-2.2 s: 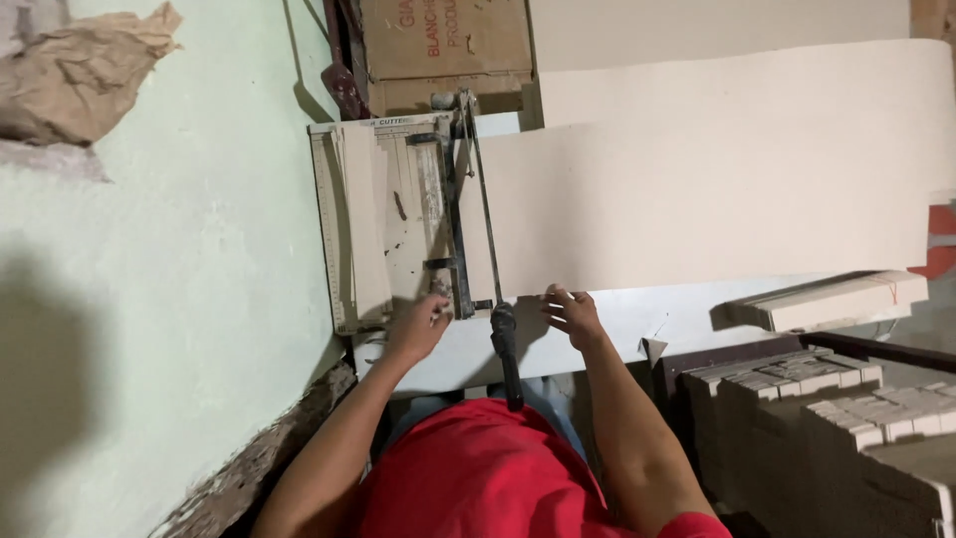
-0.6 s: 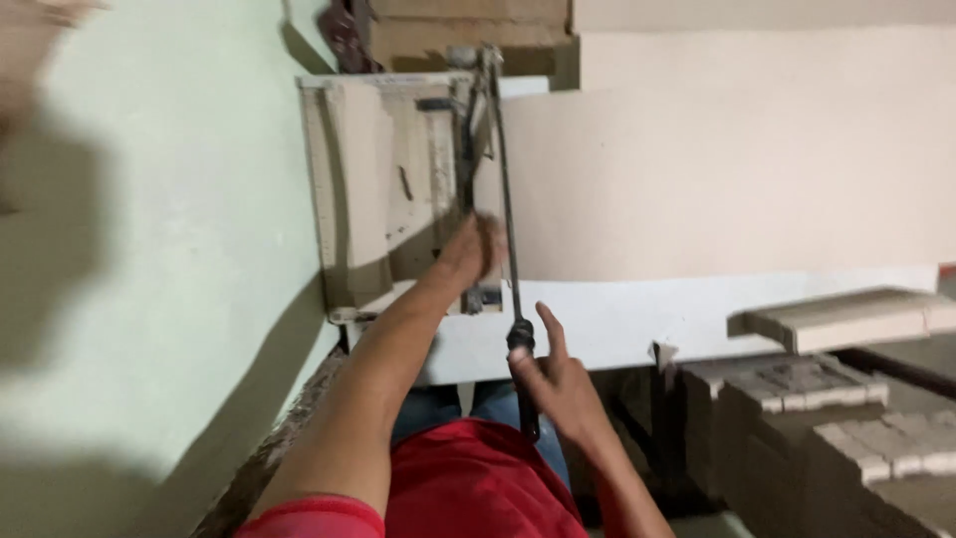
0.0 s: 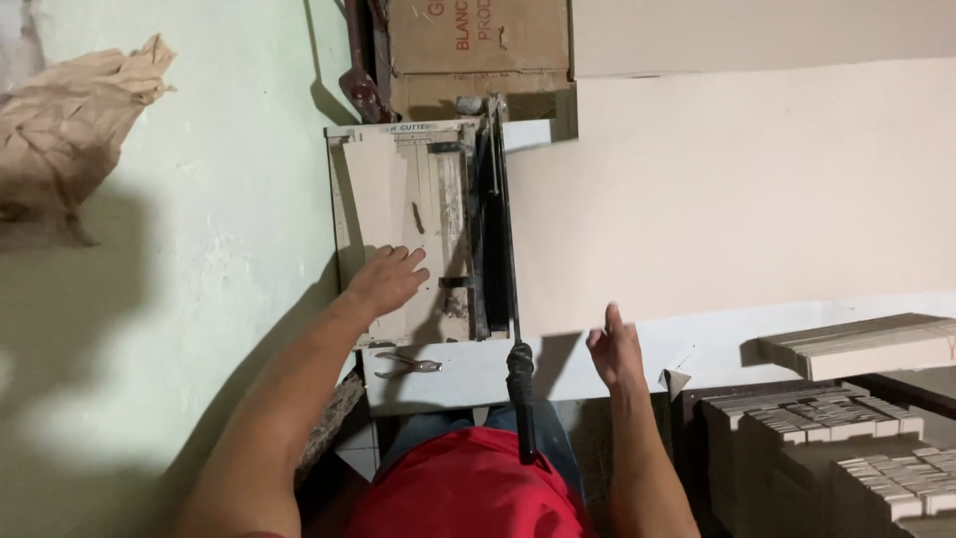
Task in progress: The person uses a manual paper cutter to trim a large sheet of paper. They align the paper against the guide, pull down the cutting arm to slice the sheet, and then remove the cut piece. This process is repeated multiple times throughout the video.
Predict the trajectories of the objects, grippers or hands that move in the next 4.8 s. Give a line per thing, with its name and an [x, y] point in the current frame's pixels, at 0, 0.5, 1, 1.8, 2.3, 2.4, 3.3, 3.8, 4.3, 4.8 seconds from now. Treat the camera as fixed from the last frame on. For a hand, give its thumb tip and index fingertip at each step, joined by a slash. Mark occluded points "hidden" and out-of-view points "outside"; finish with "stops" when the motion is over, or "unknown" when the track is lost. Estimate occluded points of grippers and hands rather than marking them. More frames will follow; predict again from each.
large beige paper sheet: [739, 224] [711, 212] [718, 216] [718, 216] [687, 216] [685, 218] [727, 239] [708, 228] [719, 228] [719, 228]
beige paper strip: hidden hidden [490, 221] [498, 220] [418, 237] [396, 230] [378, 214] stops
beige paper strip: hidden hidden hidden hidden hidden hidden hidden hidden [490, 224] [450, 234]
left hand: [417, 289]/[416, 277] [495, 296]/[487, 231] [486, 298]/[488, 232] [490, 241]/[493, 243] [465, 330]/[460, 332] [442, 322]/[439, 320] [413, 268]/[380, 220] [484, 294]/[479, 241] [477, 294]/[482, 238] [479, 309]/[473, 315]
right hand: [609, 306]/[611, 320] [555, 304]/[552, 321] [500, 380]/[520, 343] [511, 374]/[529, 335] [495, 269]/[492, 278] [494, 273]/[489, 273] [601, 327]/[601, 328] [578, 312]/[573, 328] [505, 384]/[519, 343] [586, 324]/[597, 326]

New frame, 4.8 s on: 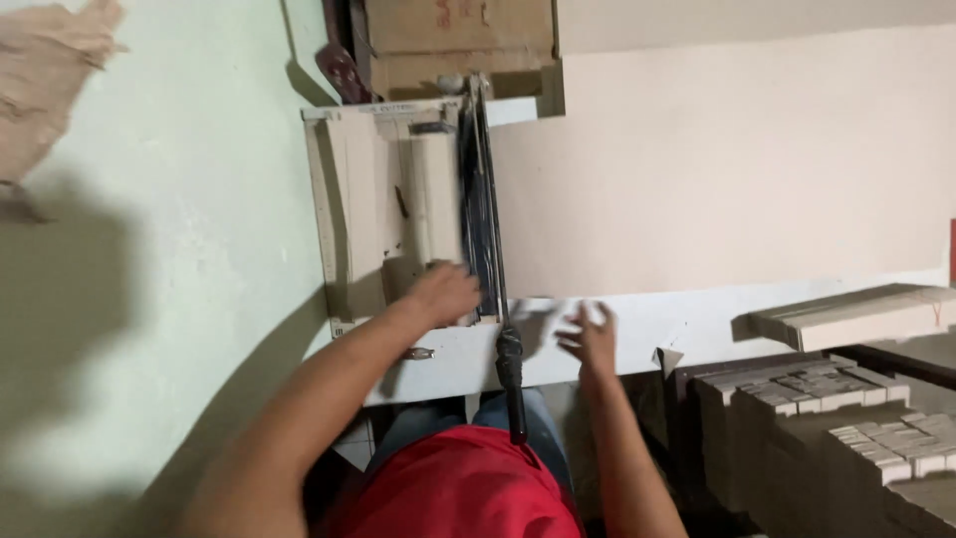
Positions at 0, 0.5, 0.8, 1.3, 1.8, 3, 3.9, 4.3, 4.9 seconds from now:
large beige paper sheet: [717, 197] [692, 204] [687, 192] [695, 190] [695, 190] [680, 198] [690, 189] [690, 189] [681, 220]
beige paper strip: [438, 212] [359, 193] [357, 194] [357, 194] [357, 194] hidden hidden hidden hidden
beige paper strip: hidden hidden hidden [476, 198] [477, 200] [346, 204] [346, 204] [346, 204] hidden
beige paper strip: hidden hidden hidden hidden hidden hidden [477, 200] [459, 214] [355, 187]
left hand: [470, 288]/[464, 295] [424, 269]/[424, 249] [490, 277]/[471, 216] [477, 285]/[471, 214] [470, 271]/[476, 261] [469, 271]/[475, 230] [474, 276]/[473, 208] [469, 302]/[462, 303] [380, 209]/[317, 176]
right hand: [579, 298]/[590, 300] [572, 292]/[572, 303] [564, 273]/[558, 294] [487, 371]/[514, 324] [520, 336]/[531, 310] [569, 280]/[559, 293] [490, 363]/[513, 322] [575, 297]/[579, 300] [593, 304]/[594, 313]

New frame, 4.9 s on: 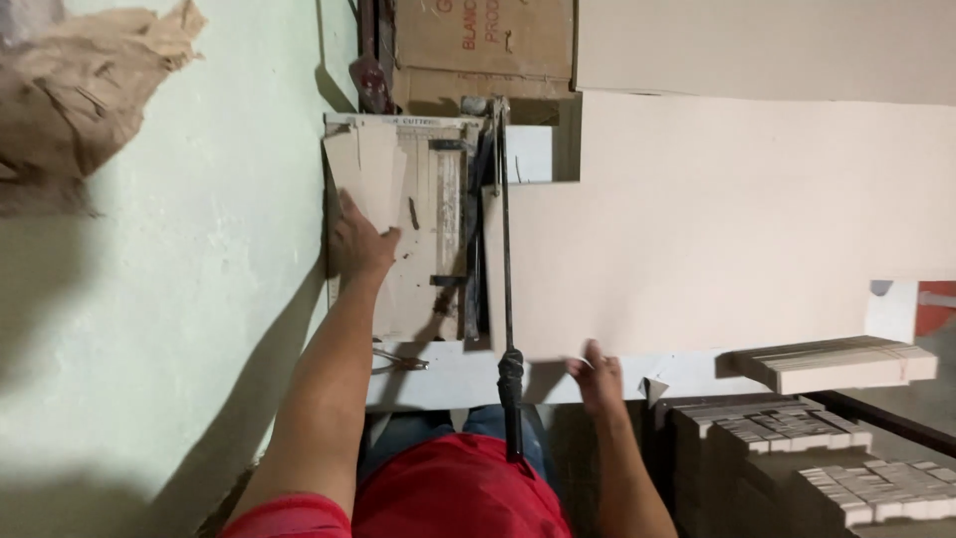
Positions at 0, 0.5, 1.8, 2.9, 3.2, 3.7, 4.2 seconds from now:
large beige paper sheet: [680, 269] [667, 242] [691, 254] [665, 248] [667, 243] [667, 243] [686, 246]
beige paper strip: hidden hidden [487, 231] [363, 213] stops
beige paper strip: hidden hidden hidden hidden hidden [489, 223] [421, 219]
left hand: [398, 231]/[341, 193] [486, 286]/[486, 225] [486, 282]/[499, 285] [489, 295]/[489, 241] [483, 297]/[471, 248] [479, 298]/[484, 235] [459, 322]/[453, 323]
right hand: [589, 339]/[589, 347] [564, 315]/[554, 326] [533, 351]/[538, 334] [564, 317]/[552, 331] [529, 330]/[532, 343] [488, 382]/[509, 347] [590, 314]/[604, 327]

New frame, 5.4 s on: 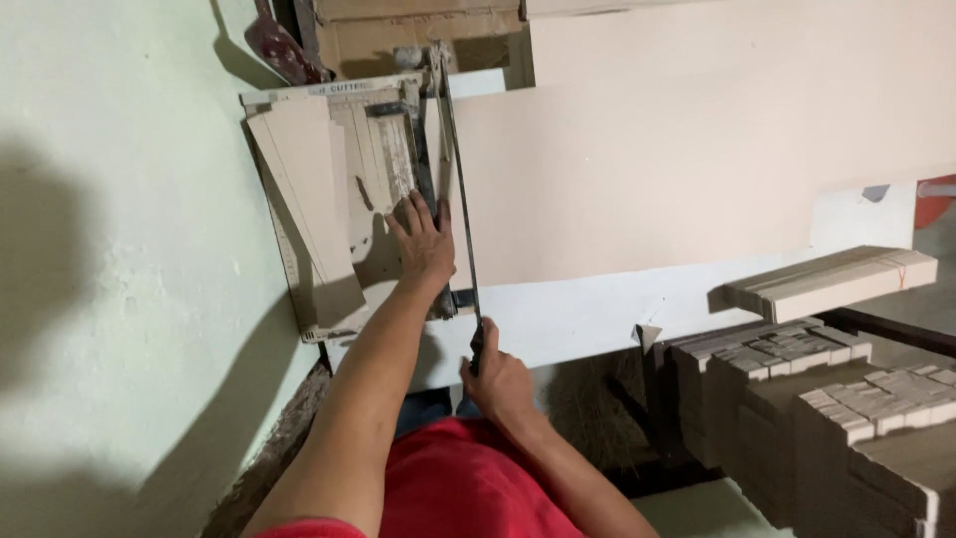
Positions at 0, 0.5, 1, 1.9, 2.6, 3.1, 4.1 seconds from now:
large beige paper sheet: [630, 179] [630, 179] [651, 193] [625, 186] [634, 188] [634, 188] [617, 181]
beige paper strip: hidden [449, 192] [321, 187] [322, 196] [322, 196] [322, 196] hidden
beige paper strip: hidden hidden hidden hidden [450, 195] [450, 199] [321, 197]
left hand: [452, 267]/[440, 198] [454, 276]/[465, 236] [364, 283]/[362, 259] [474, 270]/[457, 215] [456, 277]/[445, 209] [455, 252]/[463, 246] [469, 268]/[440, 200]
right hand: [463, 362]/[486, 320] [495, 340]/[503, 315] [584, 277]/[587, 290] [542, 272]/[534, 287] [481, 370]/[496, 320] [514, 343]/[516, 318] [542, 271]/[536, 287]

